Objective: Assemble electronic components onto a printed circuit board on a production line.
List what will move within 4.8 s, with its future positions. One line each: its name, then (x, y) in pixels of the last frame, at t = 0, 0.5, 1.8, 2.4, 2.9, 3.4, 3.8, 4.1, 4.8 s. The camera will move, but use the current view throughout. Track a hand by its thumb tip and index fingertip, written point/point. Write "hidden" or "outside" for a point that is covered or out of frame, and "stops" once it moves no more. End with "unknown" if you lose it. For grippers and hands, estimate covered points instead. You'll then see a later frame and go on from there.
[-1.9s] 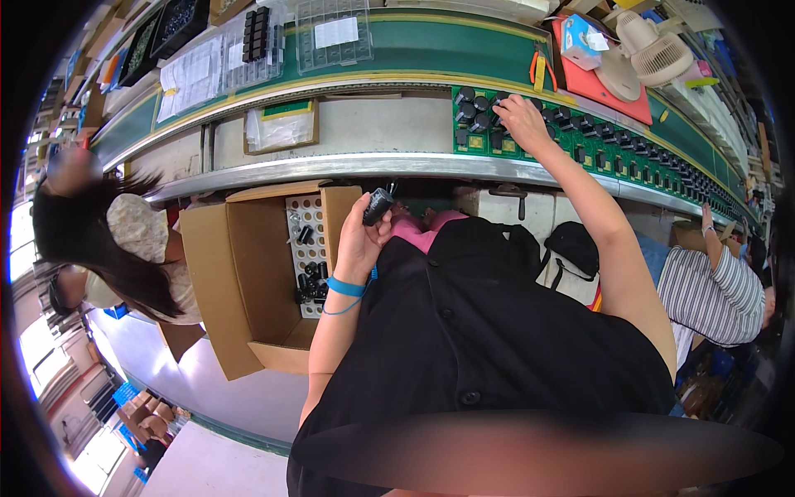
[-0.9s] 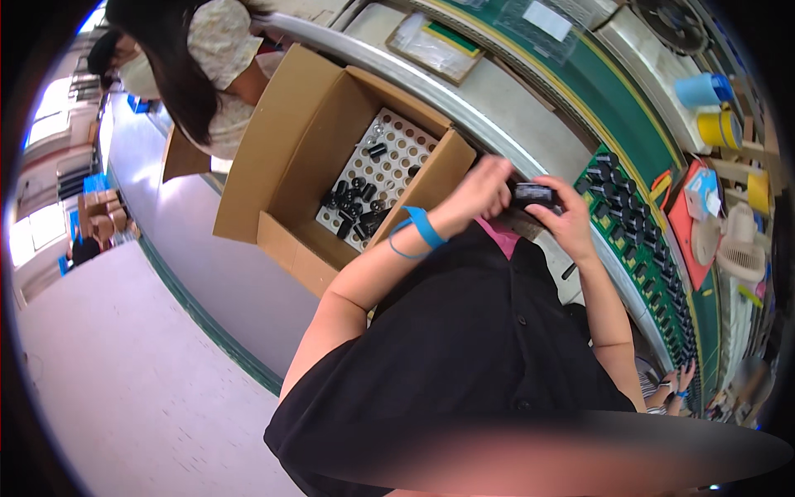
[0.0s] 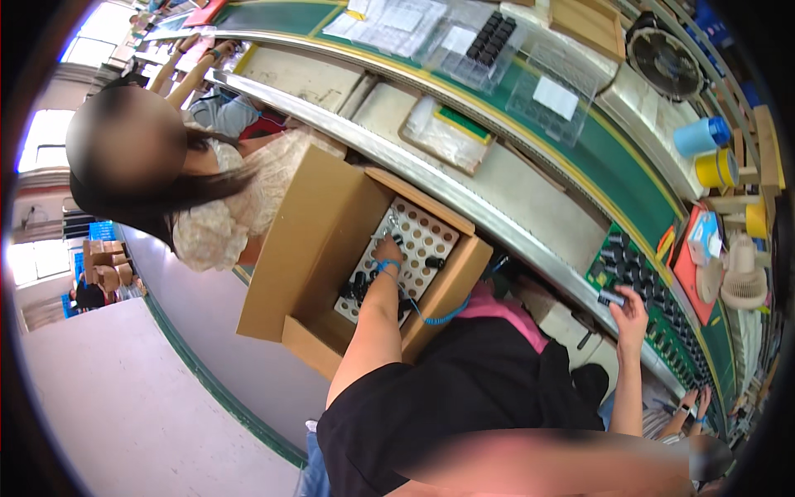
black cylindrical capacitor: (611, 298) (623, 319) (657, 313) (656, 308) (656, 308) hidden hidden hidden hidden
black cylindrical capacitor: hidden hidden hidden (464, 261) (587, 315) (658, 371) (674, 402) (706, 409) (691, 365)
black cylindrical capacitor: hidden hidden hidden (441, 243) (549, 301) (604, 345) (621, 365) (604, 345) (610, 346)
left hand: (395, 249)/(387, 237) (419, 252)/(417, 247) (416, 243)/(404, 231) (461, 256)/(446, 227) (561, 312)/(558, 266) (607, 356)/(619, 316) (623, 366)/(631, 360) (613, 347)/(613, 342) (616, 342)/(615, 336)
right hand: (612, 307)/(621, 288) (624, 325)/(631, 312) (651, 316)/(661, 310) (650, 313)/(659, 305) (650, 312)/(660, 308) (654, 312)/(663, 310) (623, 375)/(635, 348) (645, 354)/(657, 345) (651, 326)/(662, 322)

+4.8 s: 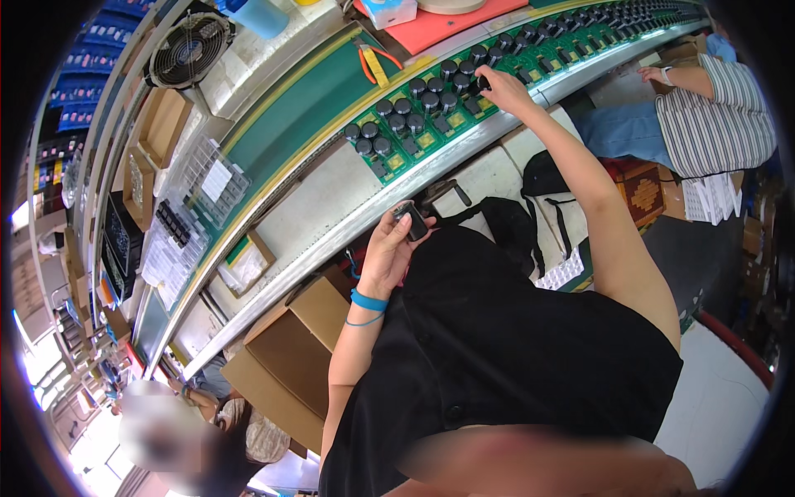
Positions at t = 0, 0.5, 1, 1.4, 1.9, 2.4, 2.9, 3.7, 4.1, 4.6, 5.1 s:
black cylindrical capacitor: (482, 83) (453, 86) (453, 86) (453, 86) hidden hidden hidden hidden hidden hidden hidden
black cylindrical capacitor: (412, 221) (404, 204) (464, 105) (508, 63) (501, 63) (489, 62) hidden hidden hidden hidden hidden
black cylindrical capacitor: hidden hidden hidden hidden hidden hidden hidden hidden (330, 322) (311, 287) (503, 87)
left hand: (405, 217)/(412, 205) (393, 204)/(403, 197) (324, 264)/(329, 252) (299, 335)/(301, 332) (331, 332)/(336, 329) (332, 331)/(333, 328) (347, 336)/(345, 334) (368, 320)/(366, 321) (324, 327)/(329, 322) (299, 292)/(303, 275) (331, 234)/(333, 227)
right hand: (483, 92)/(482, 75) (471, 93)/(470, 76) (476, 117)/(466, 103) (503, 70)/(506, 55) (496, 70)/(503, 57) (493, 65)/(501, 63) (521, 56)/(516, 46) (497, 100)/(488, 92) (432, 139)/(420, 135) (354, 287)/(325, 303) (510, 99)/(512, 81)

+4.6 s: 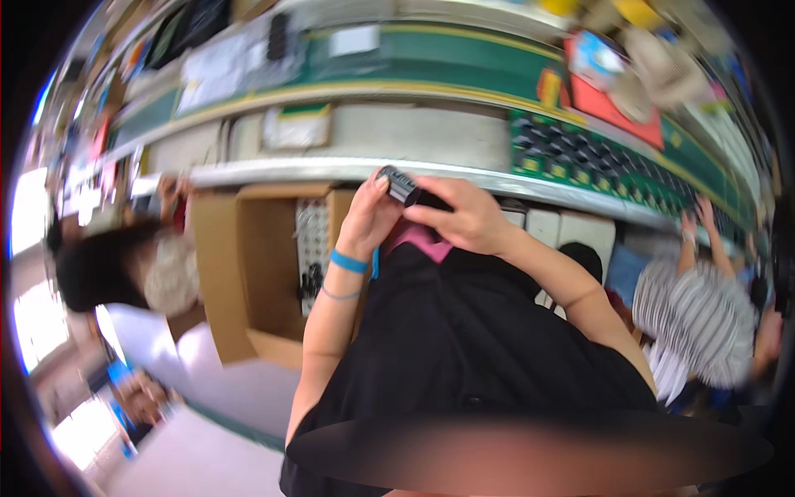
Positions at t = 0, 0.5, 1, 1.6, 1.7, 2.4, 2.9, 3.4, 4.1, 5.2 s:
black cylindrical capacitor: (400, 186) (614, 179) (624, 178) (626, 178) (625, 177) hidden hidden hidden hidden hidden
left hand: (380, 182)/(393, 173) (437, 163)/(437, 159) (369, 167)/(370, 164) (356, 168)/(358, 164) (356, 168)/(358, 165) (304, 190)/(307, 187) (309, 248)/(308, 246) (298, 303)/(285, 304) (303, 336)/(294, 339) (295, 340)/(277, 334)
right hand: (439, 218)/(415, 208) (612, 190)/(621, 181) (619, 176)/(629, 172) (621, 175)/(630, 175) (621, 174)/(630, 175) (711, 96)/(729, 92) (593, 60)/(582, 47) (366, 232)/(327, 230) (370, 140)/(354, 96) (350, 213)/(336, 211)

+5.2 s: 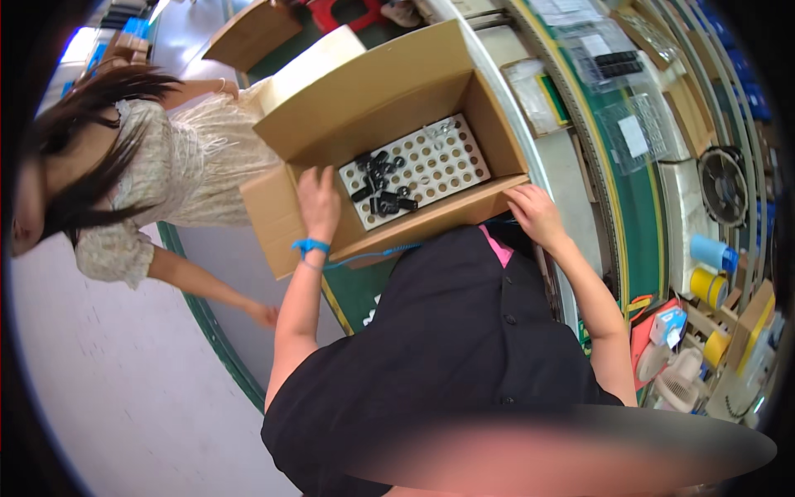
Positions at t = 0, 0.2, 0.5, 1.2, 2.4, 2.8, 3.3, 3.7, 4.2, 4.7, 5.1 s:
bunch of black capacitors: hidden hidden hidden hidden hidden hidden (403, 173) (420, 174) (439, 153) (505, 154) (574, 185)
black cylindrical capacitor: hidden hidden hidden hidden hidden hidden hidden hidden (460, 148) (549, 172) (585, 214)
left hand: (332, 192)/(329, 171) (376, 190)/(371, 166) (385, 198)/(390, 168) (379, 197)/(396, 177) (415, 203)/(415, 187) (402, 197)/(404, 182) (403, 190)/(406, 172) (424, 167)/(423, 164) (428, 138)/(451, 132) (508, 143)/(514, 140) (585, 191)/(582, 183)
right hand: (513, 206)/(510, 192) (482, 196)/(480, 183) (479, 191)/(478, 181) (494, 192)/(491, 182) unknown

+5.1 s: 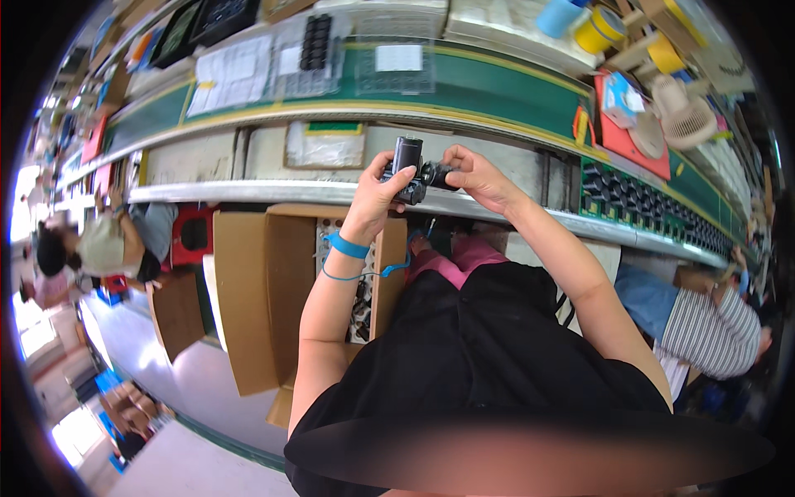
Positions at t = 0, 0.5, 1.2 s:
bunch of black capacitors: (405, 171) (470, 105) (479, 74)
black cylindrical capacitor: (440, 175) (511, 124) (494, 87)
left hand: (412, 168)/(407, 160) (477, 124)/(473, 101) (479, 95)/(486, 77)
right hand: (450, 170)/(449, 159) (502, 138)/(506, 111) (497, 99)/(493, 77)

